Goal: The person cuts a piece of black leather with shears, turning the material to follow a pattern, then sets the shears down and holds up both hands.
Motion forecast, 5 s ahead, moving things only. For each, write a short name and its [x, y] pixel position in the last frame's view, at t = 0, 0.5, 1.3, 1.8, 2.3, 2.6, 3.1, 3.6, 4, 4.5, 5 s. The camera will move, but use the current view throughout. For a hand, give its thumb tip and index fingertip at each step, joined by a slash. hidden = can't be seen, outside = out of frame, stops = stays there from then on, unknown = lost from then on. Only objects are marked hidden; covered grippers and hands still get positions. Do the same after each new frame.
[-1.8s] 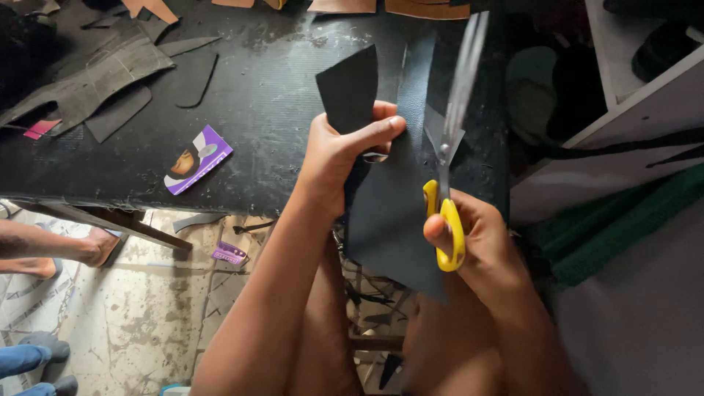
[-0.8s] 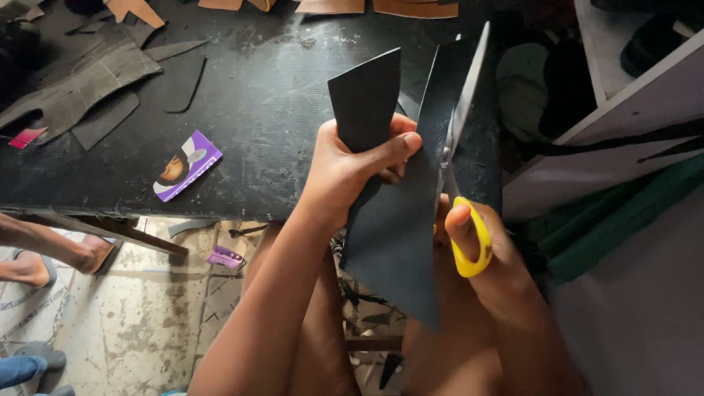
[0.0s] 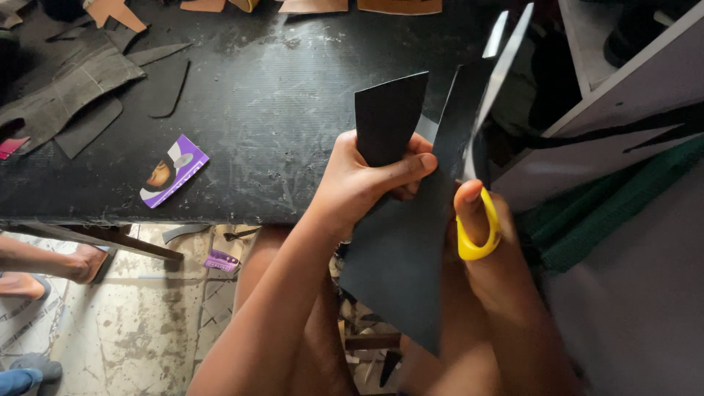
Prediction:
yellow-handled shears: [469, 160] [563, 106] [586, 139] [540, 153] [504, 142] [468, 182] [433, 186] [414, 194] [412, 190] [402, 185] [397, 195]
forked black leather piece: [405, 220] [385, 237] [380, 124] [434, 108] [386, 93] [376, 87] [367, 80] [361, 62] [356, 38] [401, 101] [394, 96]
left hand: [431, 159]/[426, 154] [429, 192]/[425, 183] [297, 109]/[379, 95] [391, 116]/[406, 110] [386, 124]/[399, 92] [363, 104]/[373, 124] [345, 93]/[345, 126] [349, 98]/[349, 72] [355, 122]/[373, 127] [363, 101]/[374, 78] [362, 98]/[363, 90]
right hand: [476, 187]/[461, 230] [515, 147]/[495, 156] [503, 173]/[521, 158] [448, 192]/[451, 184] [439, 199]/[444, 180] [438, 226]/[403, 208] [450, 273]/[415, 256] [432, 258]/[416, 265] [426, 252]/[413, 259] [416, 233]/[411, 260] [414, 244]/[407, 267]

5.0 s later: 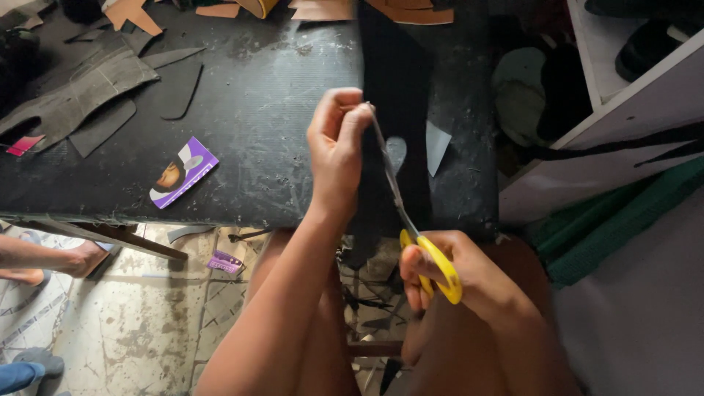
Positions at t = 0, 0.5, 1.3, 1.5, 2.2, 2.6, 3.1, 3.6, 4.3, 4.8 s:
yellow-handled shears: [398, 202] [403, 207] [398, 216] [398, 201] [383, 218] [439, 180] [526, 149] [543, 149] [544, 148] [595, 124]
forked black leather piece: [396, 105] [386, 96] [347, 78] [359, 79] [315, 75] [312, 73] [354, 76] [401, 88] [408, 88] [388, 187]
left hand: [364, 106]/[365, 97] [346, 103]/[359, 129] [318, 89]/[327, 102] [338, 99]/[341, 101] [291, 93]/[291, 92] [286, 95]/[290, 92] [329, 96]/[334, 95] [375, 111]/[377, 105] [379, 110]/[379, 103] [298, 100]/[356, 137]
right hand: [414, 251]/[407, 274] [452, 261]/[408, 287] [411, 263]/[408, 284] [421, 245]/[402, 273] [414, 269]/[402, 299] [423, 239]/[413, 244] [466, 186]/[449, 180] [476, 185]/[483, 171] [485, 183]/[481, 172] [531, 173]/[519, 155]

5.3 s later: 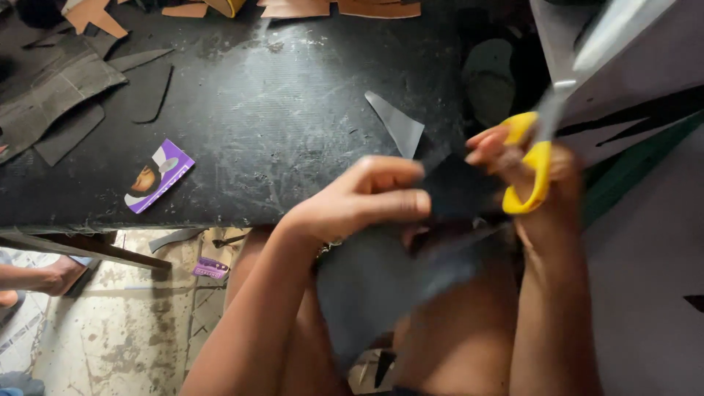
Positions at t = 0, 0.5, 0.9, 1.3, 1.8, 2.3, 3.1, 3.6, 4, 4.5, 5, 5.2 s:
yellow-handled shears: [561, 88] [500, 151] [411, 185] [420, 178] [420, 189] [409, 208] [426, 191] stops
forked black leather piece: [394, 270] [397, 157] [397, 151] [398, 151] [398, 161] [380, 163] [405, 173] [405, 174] [410, 173] stops
left hand: [423, 204]/[433, 205] [365, 109]/[376, 94] [373, 114]/[382, 100] [385, 121]/[389, 91] [391, 131]/[398, 156] [344, 117]/[364, 137] [378, 127]/[410, 152] [381, 131]/[412, 154] [389, 129]/[419, 156] [390, 132]/[418, 155] [392, 131]/[419, 161] [393, 134]/[421, 166]
right hand: [498, 144]/[486, 145] [458, 224]/[433, 202] [415, 267]/[388, 249] [417, 251]/[399, 251] [435, 268]/[411, 262] [417, 296]/[410, 285] [466, 275]/[413, 276] [463, 270]/[417, 288] [445, 269]/[422, 286] [449, 272]/[413, 281] [436, 276]/[412, 277] [431, 270]/[416, 282]

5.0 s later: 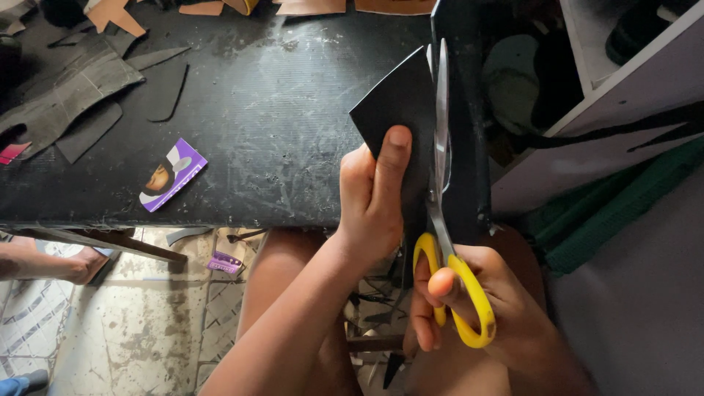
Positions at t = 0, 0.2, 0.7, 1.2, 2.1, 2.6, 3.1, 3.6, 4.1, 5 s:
yellow-handled shears: [435, 198] [435, 198] [435, 200] [435, 199] [447, 211] [446, 205] [451, 196] [486, 201] [427, 217] [415, 211]
forked black leather piece: [417, 178] [418, 178] [418, 180] [417, 183] [428, 201] [427, 199] [396, 190] [372, 203] [373, 213] [395, 205]
left hand: [395, 134]/[425, 163] [396, 137]/[427, 169] [397, 135]/[429, 163] [402, 136]/[424, 165] [412, 154]/[437, 191] [411, 153]/[442, 185] [368, 131]/[391, 133] [351, 133]/[363, 113] [361, 116]/[376, 133] [386, 129]/[403, 146]
right hand: [444, 284]/[420, 283] [439, 277]/[424, 288] [444, 275]/[424, 288] [472, 300]/[424, 300] [477, 268]/[434, 321] [477, 304]/[426, 305] [433, 292]/[433, 295] [482, 302]/[427, 240] [448, 313]/[410, 294] [452, 295]/[399, 310]

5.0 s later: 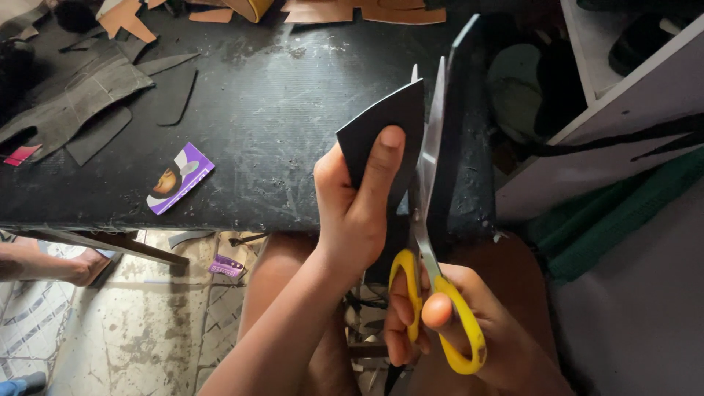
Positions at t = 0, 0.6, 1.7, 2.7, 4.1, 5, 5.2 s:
yellow-handled shears: [418, 216] [422, 211] [420, 214] [441, 202] [425, 209] stops
left hand: [390, 134]/[406, 151] [397, 140]/[417, 158] [395, 141]/[421, 157] [386, 139]/[406, 147] [401, 146]/[424, 156] [405, 146]/[428, 167] [407, 146]/[428, 173]
right hand: [455, 300]/[401, 314] [447, 296]/[406, 314] [449, 299]/[402, 308] [422, 292]/[407, 286] [456, 295]/[405, 304] [448, 312]/[398, 290] [450, 305]/[400, 304]

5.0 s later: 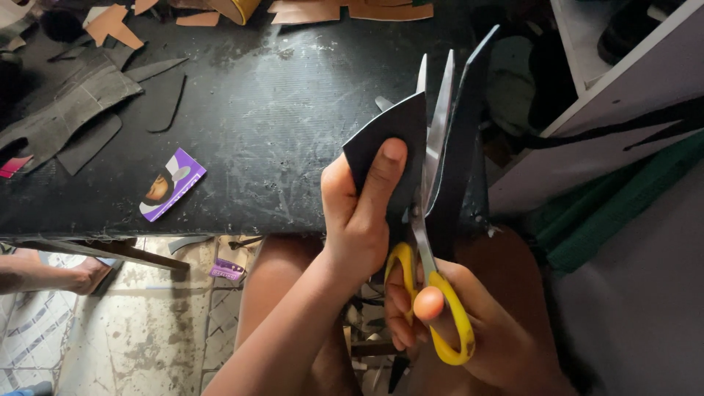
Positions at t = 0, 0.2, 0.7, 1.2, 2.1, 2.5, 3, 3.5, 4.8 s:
yellow-handled shears: [418, 211] [418, 212] [420, 211] [415, 219] [416, 216] [450, 191] [433, 209] [506, 178] [638, 159]
forked black leather piece: [400, 207] [401, 207] [402, 207] [399, 211] [401, 210] [392, 219] [390, 218] [394, 232] [415, 240]
left hand: [393, 147]/[418, 167] [395, 147]/[418, 173] [393, 148]/[416, 173] [389, 150]/[414, 165] [396, 149]/[419, 165] [390, 151]/[407, 159] [384, 150]/[401, 160] [401, 156]/[405, 188] [449, 230]/[443, 209]
right hand: [441, 311]/[393, 290] [443, 305]/[395, 304] [423, 301]/[399, 303] [437, 315]/[386, 292] [414, 295]/[398, 302] [431, 285]/[411, 276] [458, 317]/[390, 271] [486, 264]/[451, 257] [520, 225]/[497, 213]

